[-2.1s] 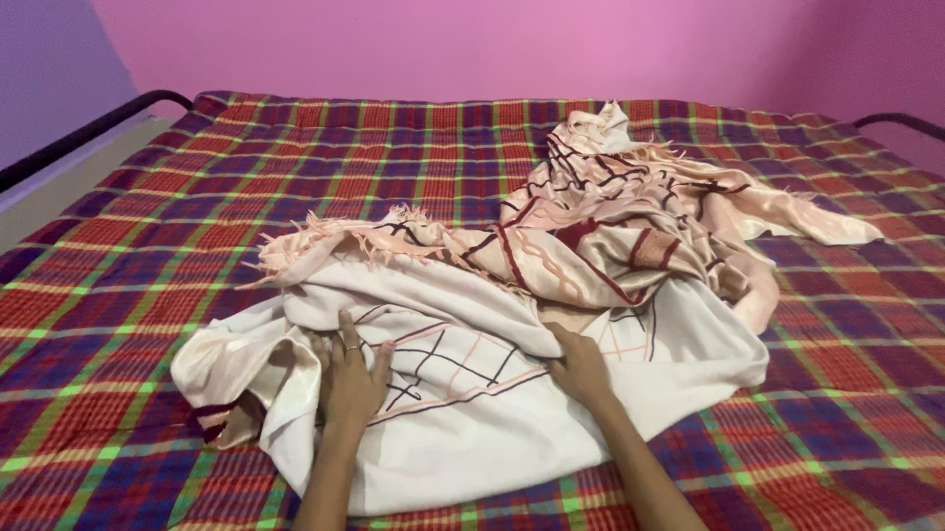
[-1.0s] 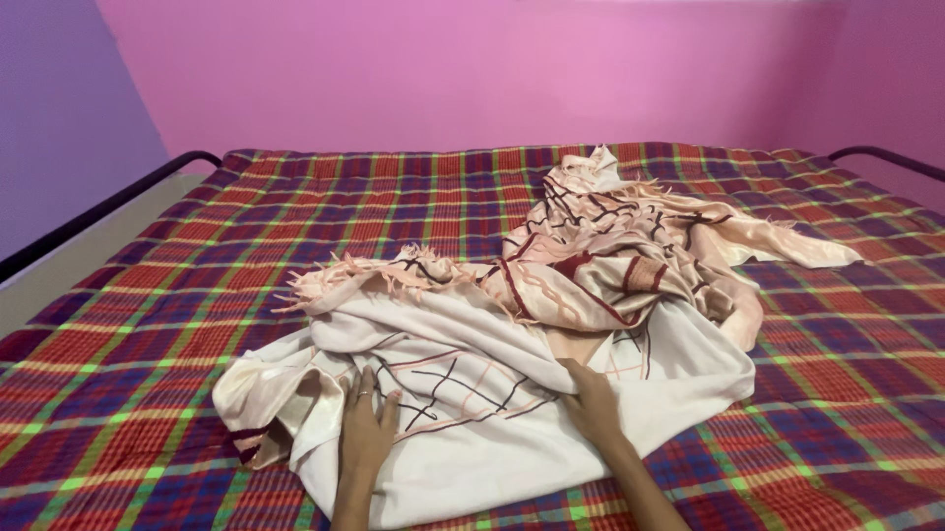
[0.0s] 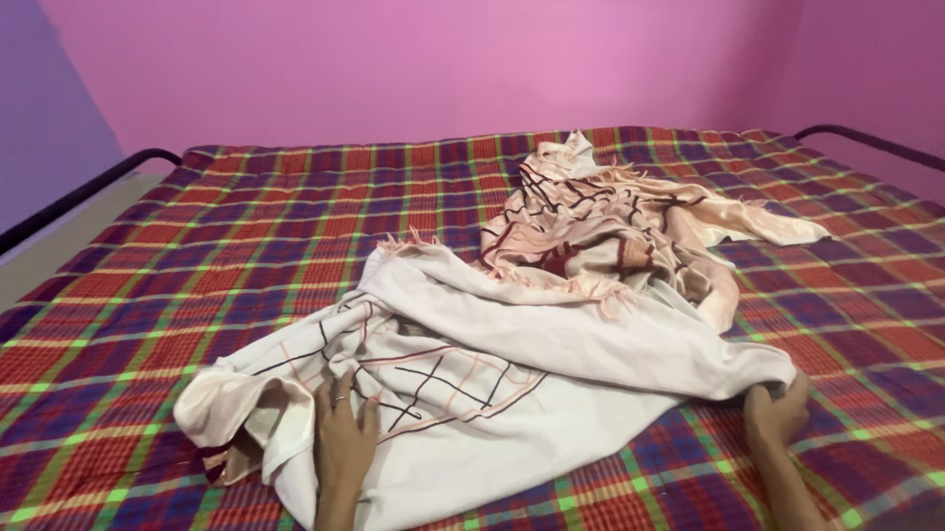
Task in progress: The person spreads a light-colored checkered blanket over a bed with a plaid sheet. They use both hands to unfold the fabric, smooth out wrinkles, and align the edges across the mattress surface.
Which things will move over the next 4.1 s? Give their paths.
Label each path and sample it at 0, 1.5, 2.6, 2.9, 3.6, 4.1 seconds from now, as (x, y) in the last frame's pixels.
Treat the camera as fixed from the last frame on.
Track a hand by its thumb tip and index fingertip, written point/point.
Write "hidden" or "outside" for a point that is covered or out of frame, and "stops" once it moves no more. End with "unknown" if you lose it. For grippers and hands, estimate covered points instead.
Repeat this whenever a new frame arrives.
peach and white checkered blanket: (532, 302) (527, 279) (535, 265) (518, 263) (490, 292) (487, 281)
left hand: (373, 398)/(350, 371) (401, 343)/(374, 311) (408, 332)/(394, 289) (395, 348)/(397, 318) (304, 384)/(310, 349) (290, 395)/(299, 355)
right hand: (761, 383)/(788, 367) (622, 325)/(630, 299) (628, 359)/(649, 321) (601, 394)/(611, 355) (548, 440)/(563, 401) (526, 439)/(537, 396)

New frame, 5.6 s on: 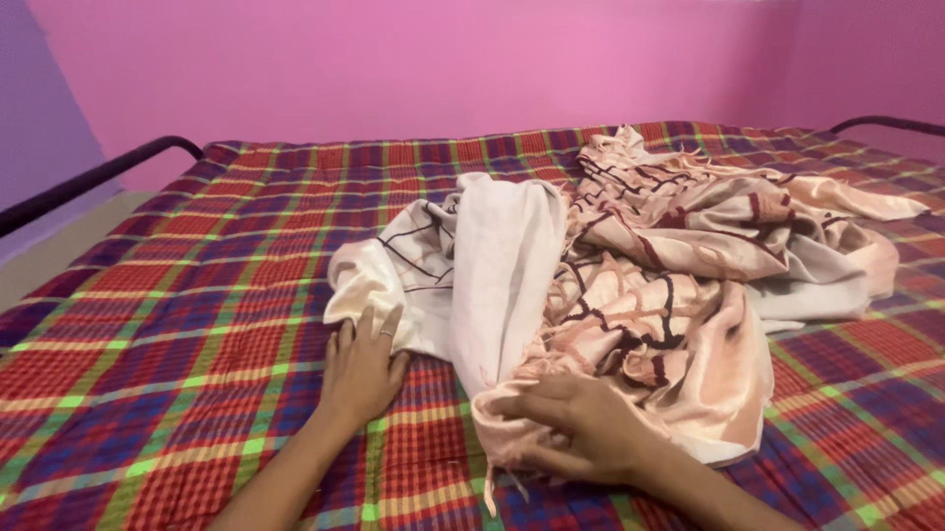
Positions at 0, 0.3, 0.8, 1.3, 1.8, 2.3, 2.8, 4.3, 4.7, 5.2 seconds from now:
peach and white checkered blanket: (628, 273) (626, 275) (632, 276) (630, 274) (622, 268) (618, 275) (616, 278) (649, 275) (639, 279) (615, 276)
left hand: (407, 354)/(395, 306) (478, 371)/(512, 351) (439, 337)/(454, 323) (487, 337)/(477, 264) (624, 467)/(642, 438) (505, 313)/(529, 295) (463, 296)/(456, 282) (627, 376)/(631, 353) (599, 341)/(525, 287) (313, 177)/(287, 170)
right hand: (521, 456)/(502, 411) (562, 351)/(558, 336) (598, 360)/(585, 342) (583, 369)/(585, 370) (613, 321)/(617, 278) (614, 364)/(582, 338) (626, 319)/(638, 351) (727, 268)/(697, 279) (705, 285)/(692, 278) (688, 291)/(693, 302)

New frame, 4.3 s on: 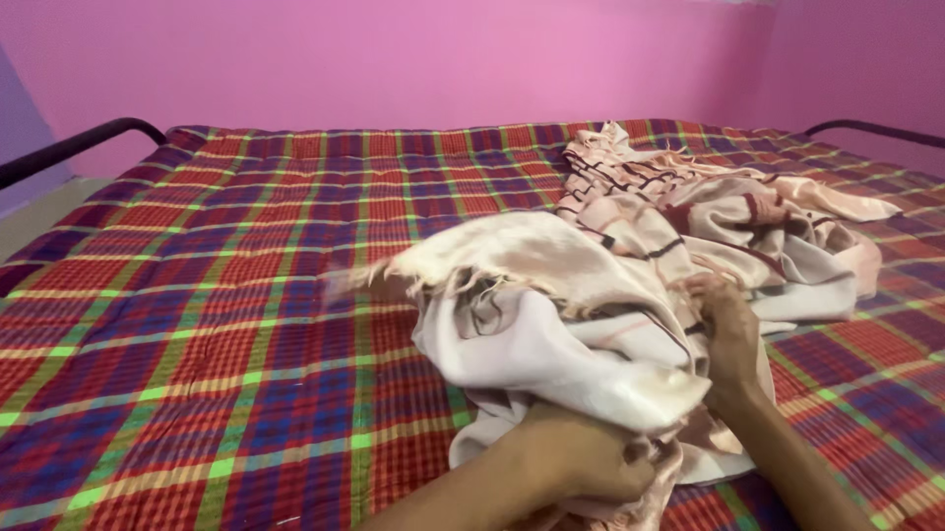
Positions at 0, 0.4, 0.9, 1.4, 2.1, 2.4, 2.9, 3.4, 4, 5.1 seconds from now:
peach and white checkered blanket: (642, 280) (630, 284) (606, 280) (609, 278) (597, 287) (588, 281) (580, 287) (578, 280) (571, 257) (565, 255)
left hand: (625, 391)/(626, 364) (593, 352)/(512, 293) (279, 174)/(250, 165) (479, 430)/(463, 360) (435, 411)/(454, 393) (236, 298)/(239, 295) (260, 328)/(271, 307) outside/(532, 406) (255, 329)/(276, 295) (316, 351)/(331, 336)
right hand: (720, 273)/(689, 283) (696, 289)/(682, 281) (678, 295)/(682, 306) (662, 309)/(665, 312) (675, 305)/(680, 310) (713, 289)/(716, 292) (680, 300)/(681, 300) (600, 411)/(594, 360) (608, 322)/(588, 287) (637, 329)/(633, 302)

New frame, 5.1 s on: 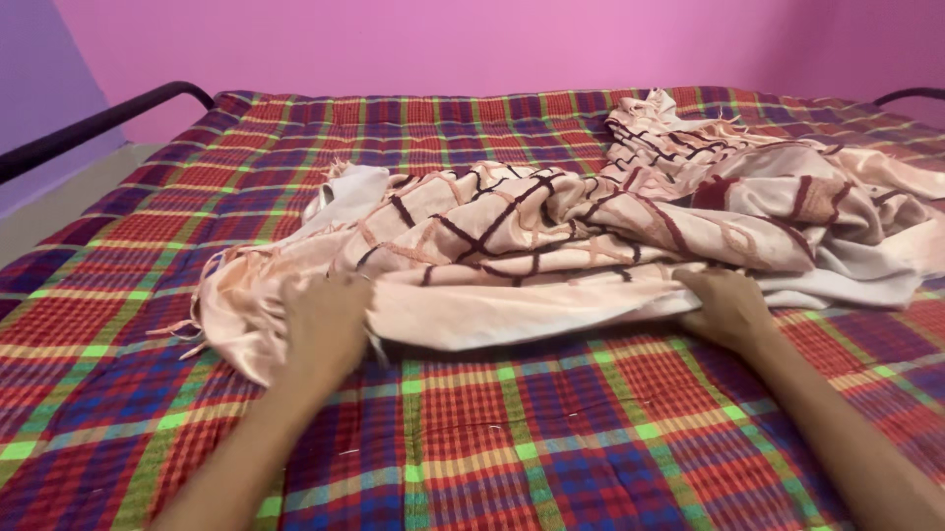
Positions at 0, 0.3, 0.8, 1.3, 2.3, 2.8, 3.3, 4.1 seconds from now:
peach and white checkered blanket: (605, 224) (606, 244) (594, 241) (593, 244) (592, 270) stops
left hand: (353, 303)/(369, 291) (222, 256)/(236, 237) (251, 309)/(250, 253) (271, 303)/(295, 261) (341, 318)/(294, 283) (359, 276)/(311, 244) (348, 254)/(343, 257) (482, 264)/(493, 238)
right hand: (677, 307)/(675, 279) (592, 382)/(588, 358) (624, 336)/(609, 288) (661, 324)/(643, 307) (658, 322)/(653, 291) (668, 321)/(662, 290) stops

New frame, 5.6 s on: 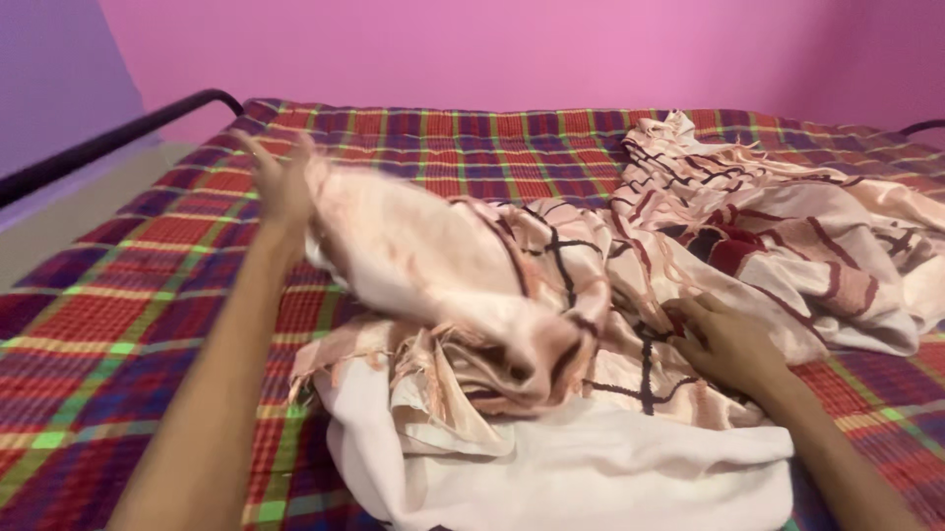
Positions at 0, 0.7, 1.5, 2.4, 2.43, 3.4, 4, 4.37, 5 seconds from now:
peach and white checkered blanket: (620, 288) (627, 289) (630, 282) (613, 271) (613, 271) (608, 280) (594, 287) (534, 302) (554, 324)
left hand: (300, 133)/(230, 139) (422, 329)/(420, 292) (420, 325)/(406, 289) (341, 358)/(337, 331) (341, 360)/(334, 328) (330, 349)/(329, 305) (224, 346)/(228, 323) outside (220, 453)/(234, 379)
right hand: (678, 341)/(671, 307) (683, 341)/(672, 310) (684, 342)/(671, 311) (682, 328)/(670, 298) (681, 327)/(669, 297) (666, 330)/(662, 306) (544, 462)/(524, 431) outside outside

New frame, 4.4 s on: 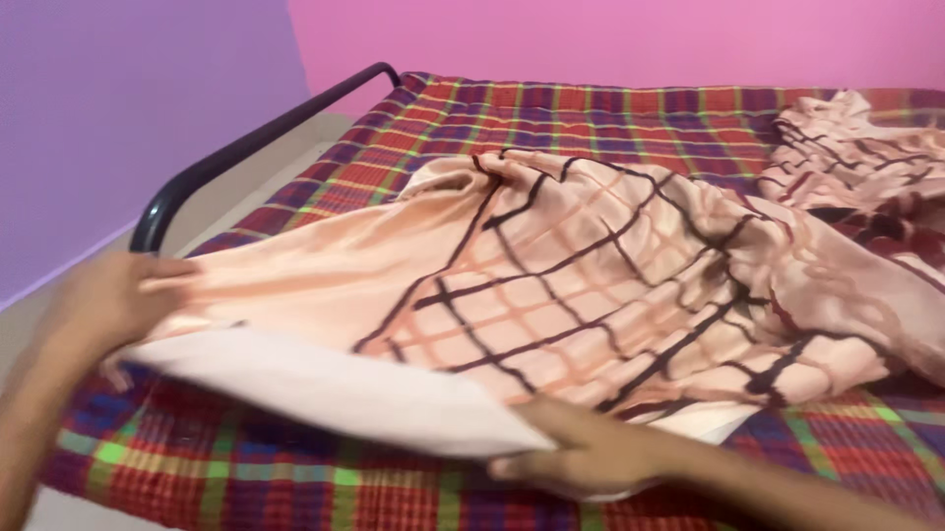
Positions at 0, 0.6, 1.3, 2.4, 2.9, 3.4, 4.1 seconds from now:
peach and white checkered blanket: (701, 265) (719, 288) (746, 279) (716, 275) (706, 275) (714, 249) (701, 253)
left hand: (180, 298)/(185, 274) (407, 354)/(414, 302) (606, 281)/(597, 216) (560, 203)/(554, 181) (809, 478)/(828, 410) (604, 238)/(599, 230) (693, 319)/(661, 291)
right hand: (502, 476)/(468, 446) (564, 480)/(528, 454) (852, 295)/(857, 281) outside outside outside (858, 307)/(859, 298)

